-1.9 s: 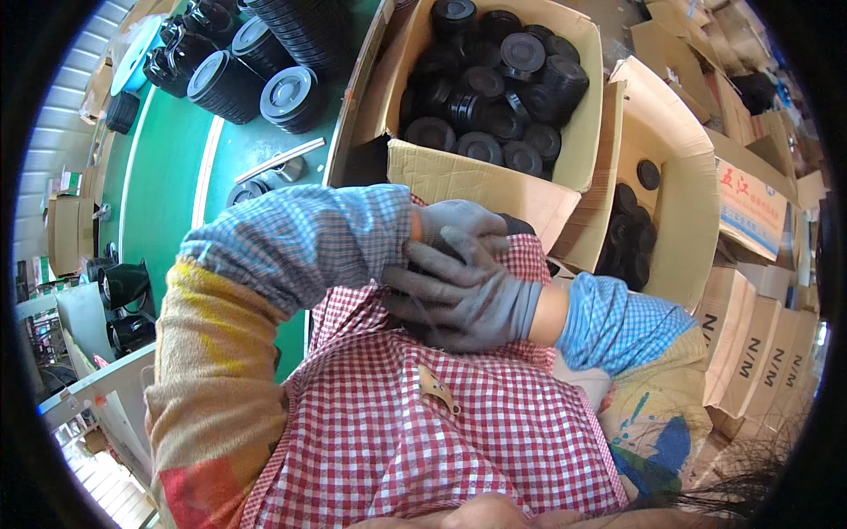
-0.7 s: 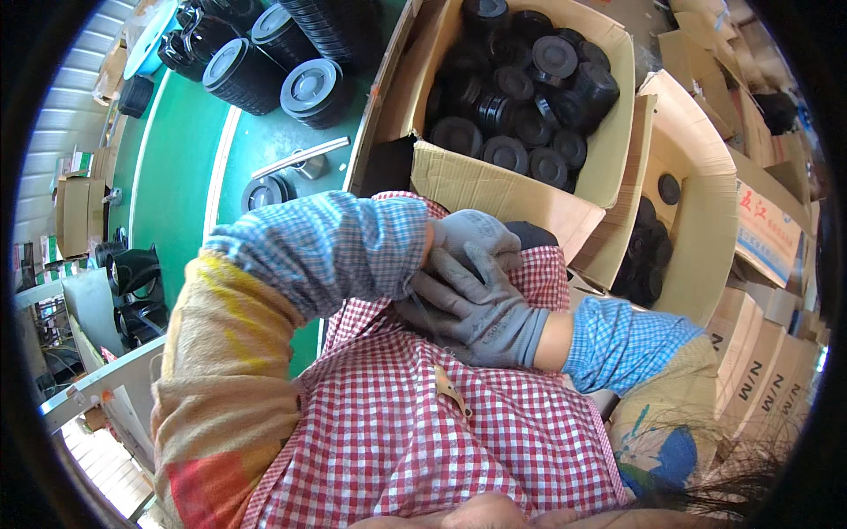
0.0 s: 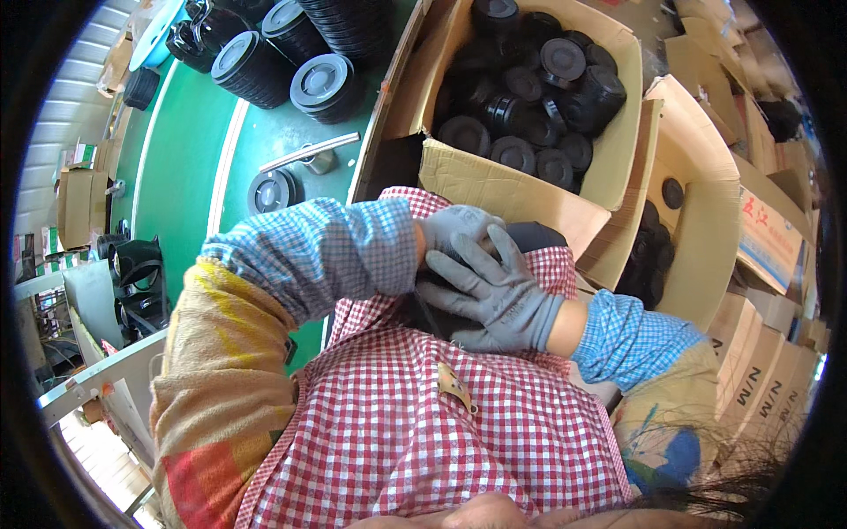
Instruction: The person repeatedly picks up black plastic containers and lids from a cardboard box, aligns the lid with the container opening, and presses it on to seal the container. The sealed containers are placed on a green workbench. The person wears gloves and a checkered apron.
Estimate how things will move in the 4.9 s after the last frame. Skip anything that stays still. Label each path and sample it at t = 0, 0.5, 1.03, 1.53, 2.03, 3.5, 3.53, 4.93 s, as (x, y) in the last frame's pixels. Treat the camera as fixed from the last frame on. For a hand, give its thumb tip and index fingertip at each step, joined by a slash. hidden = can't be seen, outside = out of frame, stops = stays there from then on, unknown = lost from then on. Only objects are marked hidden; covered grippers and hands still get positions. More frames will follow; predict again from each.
black plastic thermos jug: (430, 317) (467, 348) (471, 335) (470, 335) (464, 338) (463, 341) (465, 337) (452, 308)
round black plastic lid: (443, 294) (483, 312) (495, 286) (495, 292) (485, 294) (486, 297) (488, 292) hidden
left hand: (492, 258)/(500, 246) (458, 265)/(478, 259) (468, 234)/(482, 240) (467, 250)/(482, 250) (397, 168)/(430, 167) (462, 324)/(498, 247) (462, 324)/(499, 246) (294, 225)/(276, 190)
right hand: (457, 345)/(421, 293) (471, 342)/(500, 275) (532, 270)/(576, 173) (459, 224)/(476, 167) (598, 297)/(624, 213) (502, 339)/(510, 253) (503, 336)/(504, 253) (479, 304)/(475, 255)

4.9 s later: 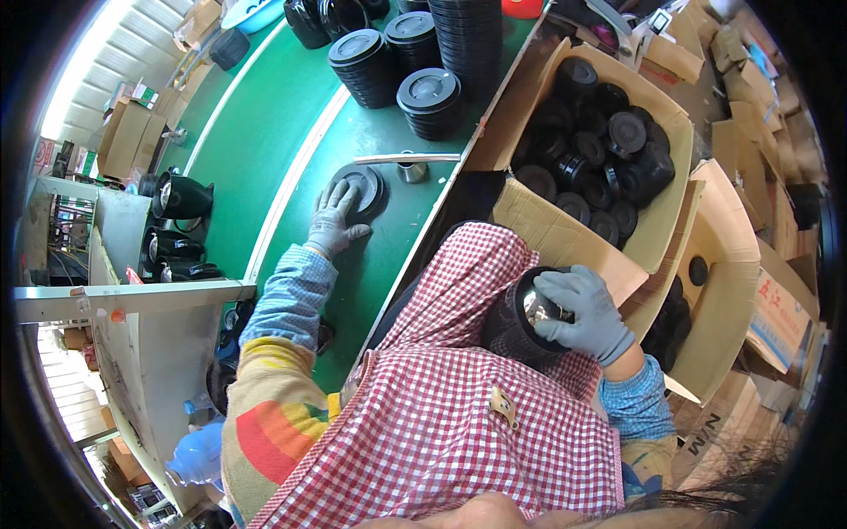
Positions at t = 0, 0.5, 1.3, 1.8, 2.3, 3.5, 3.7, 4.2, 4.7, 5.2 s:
black plastic thermos jug: (524, 321) (538, 333) (536, 352) (533, 352) (530, 350) (524, 336) (507, 343) (523, 341) (541, 339) (520, 335)
round black plastic lid: (356, 193) (459, 245) (559, 325) (555, 322) (556, 317) (548, 310) (549, 311) (553, 313) (556, 315) (547, 316)
left hand: (362, 223)/(353, 186) (388, 217)/(431, 210) (547, 296)/(556, 304) (548, 300)/(556, 303) (534, 283)/(556, 269) (575, 285)/(575, 281) (576, 279)/(581, 268) (599, 309)/(592, 296) (587, 310)/(598, 297) (568, 309)/(574, 292)
right hand: (540, 326)/(543, 284) (580, 274)/(581, 221) (573, 333)/(565, 326) (571, 316)/(564, 322) (563, 334)/(565, 290) (530, 358)/(523, 303) (502, 369)/(485, 315) (491, 360)/(471, 321) (554, 344)/(544, 305) (542, 337)/(526, 301)

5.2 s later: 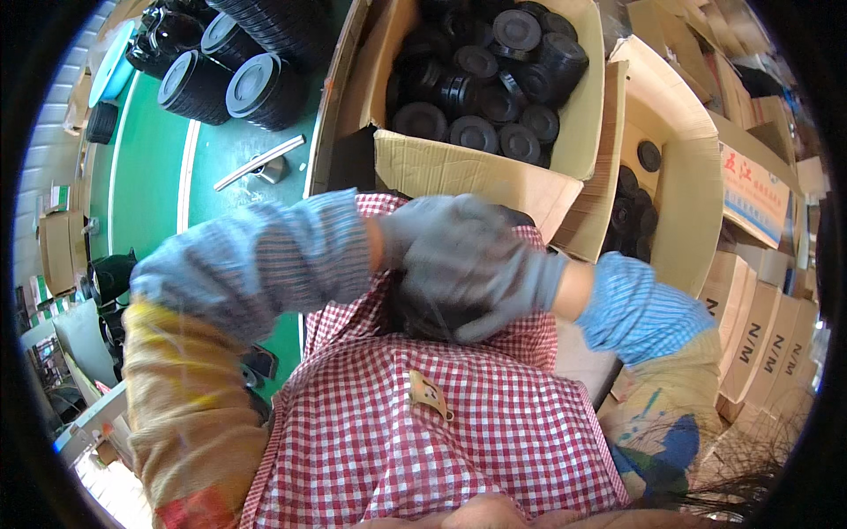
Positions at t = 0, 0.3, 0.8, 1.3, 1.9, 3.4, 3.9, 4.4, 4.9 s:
black plastic thermos jug: (423, 317) (423, 316) (441, 315) (442, 322) (445, 332) (135, 109) (139, 96) stops
black plastic thermos jug: (112, 275) (112, 275) (112, 275) (112, 275) (112, 275) (112, 275) (111, 277) (91, 218) (428, 270)
left hand: (481, 260)/(486, 235) (490, 255)/(496, 235) (459, 253)/(487, 233) (515, 270)/(507, 250) (414, 160)/(422, 157) (140, 115)/(135, 123) (121, 276)/(106, 283) (135, 247)/(108, 243) (471, 313)/(465, 284)
right hand: (449, 311)/(413, 279) (443, 319)/(409, 304) (458, 314)/(415, 278) (405, 333)/(363, 316) (463, 346)/(452, 254) (496, 198)/(491, 183) (497, 202)/(493, 190) (487, 203)/(479, 173) (474, 248)/(453, 219)

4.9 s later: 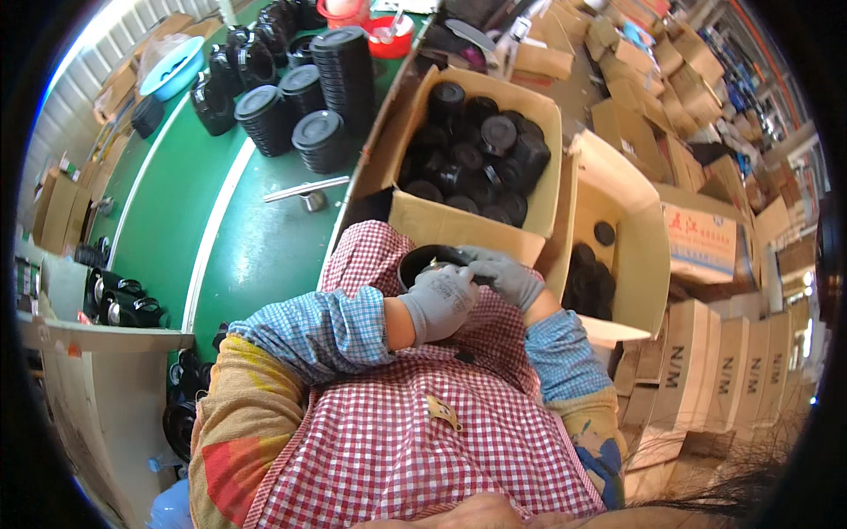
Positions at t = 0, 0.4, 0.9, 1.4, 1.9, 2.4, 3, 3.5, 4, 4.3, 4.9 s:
black plastic thermos jug: (434, 275) (455, 286) (445, 290) (450, 275) (449, 306) (444, 308) (424, 312) (430, 309) (445, 307) (435, 308) (410, 314)
round black plastic lid: (316, 128) (316, 128) (317, 129) (433, 200) (459, 281) (454, 283) (440, 284) (444, 286) (453, 287) (448, 286) hidden
left hand: (464, 314)/(460, 291) (427, 302)/(433, 288) (313, 158)/(308, 132) (391, 217)/(406, 193) (442, 261)/(456, 270) (444, 277)/(452, 275) (462, 256)/(466, 253) (476, 265)/(478, 261) (467, 256)/(475, 259) (482, 269)/(484, 264) (477, 271)/(475, 266)
right hand: (467, 264)/(451, 248) (461, 281)/(464, 258) (460, 310)/(444, 277) (516, 199)/(479, 194) (472, 287)/(467, 287) (469, 285)/(460, 279) (431, 329)/(416, 265) (449, 321)/(422, 276) (458, 318)/(432, 270) (440, 308)/(418, 268) (425, 325)/(398, 288)

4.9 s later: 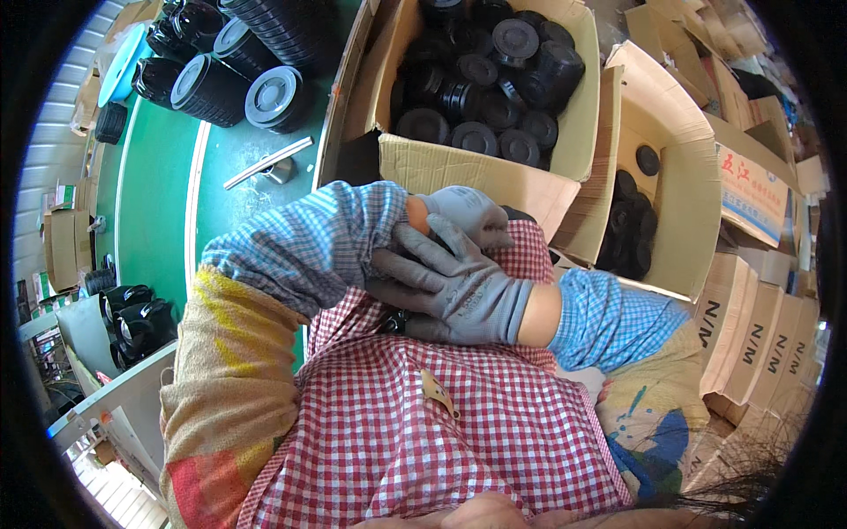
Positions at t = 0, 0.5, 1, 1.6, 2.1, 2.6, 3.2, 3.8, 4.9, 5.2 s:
black plastic thermos jug: (401, 319) (401, 320) (402, 317) (424, 314) (440, 312) (422, 320) (447, 310) (347, 242) (148, 113) (148, 113)
round black plastic lid: hidden hidden hidden hidden (458, 270) (442, 280) (464, 269) (410, 313) hidden hidden
black plastic thermos jug: (143, 327) (143, 327) (143, 327) (143, 327) (143, 327) (143, 327) (143, 327) (143, 327) (143, 327) (136, 311)
left hand: (493, 243)/(492, 231) (487, 251)/(489, 236) (490, 245)/(485, 236) (503, 268)/(497, 257) (378, 204)/(390, 197) (477, 260)/(486, 246) (373, 142)/(383, 141) (278, 255)/(300, 260) (148, 232)/(122, 236) (148, 303)/(137, 307)
right hand: (419, 334)/(381, 294) (418, 338)/(383, 293) (422, 322)/(387, 287) (413, 329)/(379, 297) (462, 237)/(457, 185) (449, 341)/(394, 309) (453, 245)/(444, 205) (397, 336)/(368, 263) (489, 199)/(482, 179) (471, 203)/(457, 178)

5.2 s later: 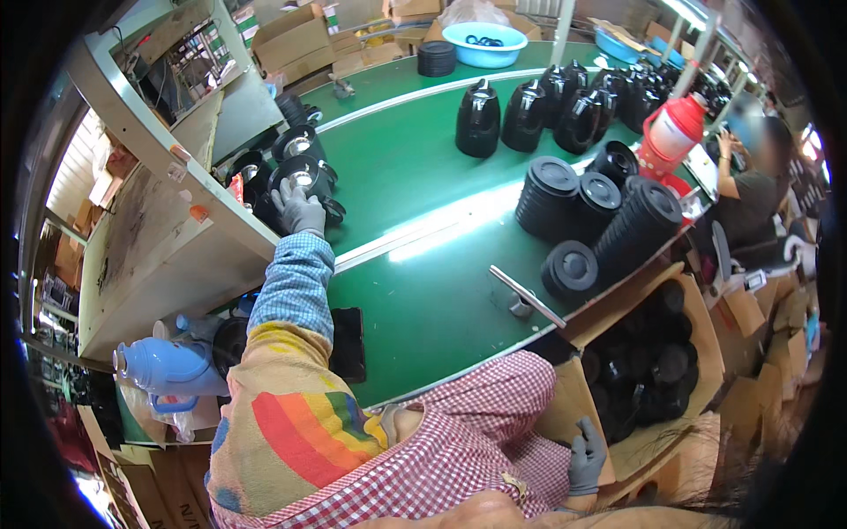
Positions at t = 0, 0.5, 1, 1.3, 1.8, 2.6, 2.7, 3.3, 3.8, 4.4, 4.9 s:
black plastic thermos jug: (304, 189) (579, 392) (530, 478) (535, 471) (550, 468) (545, 457) (547, 457) (546, 469) (546, 469) (519, 476) (515, 480)
round black plastic lid: hidden hidden hidden hidden hidden hidden hidden (568, 518) (609, 480) (559, 472) (553, 475)
left hand: (316, 200)/(305, 187) (518, 379)/(534, 376) (515, 454)/(526, 460) (551, 259)/(560, 245) (564, 276)/(577, 256) (554, 421)/(570, 405) (556, 420)/(568, 405) (575, 403)/(586, 398) (600, 470)/(624, 472) (573, 448)/(565, 460) (563, 461)/(563, 466)
right hand: (577, 442)/(585, 422) (590, 494)/(610, 473) (534, 487)/(556, 463) (530, 483)/(546, 457) (576, 465)/(585, 450) (590, 522)/(595, 522) (581, 515)/(588, 516) (576, 518)/(586, 522) (631, 492)/(637, 468) (574, 482)/(564, 473) (559, 478)/(556, 478)

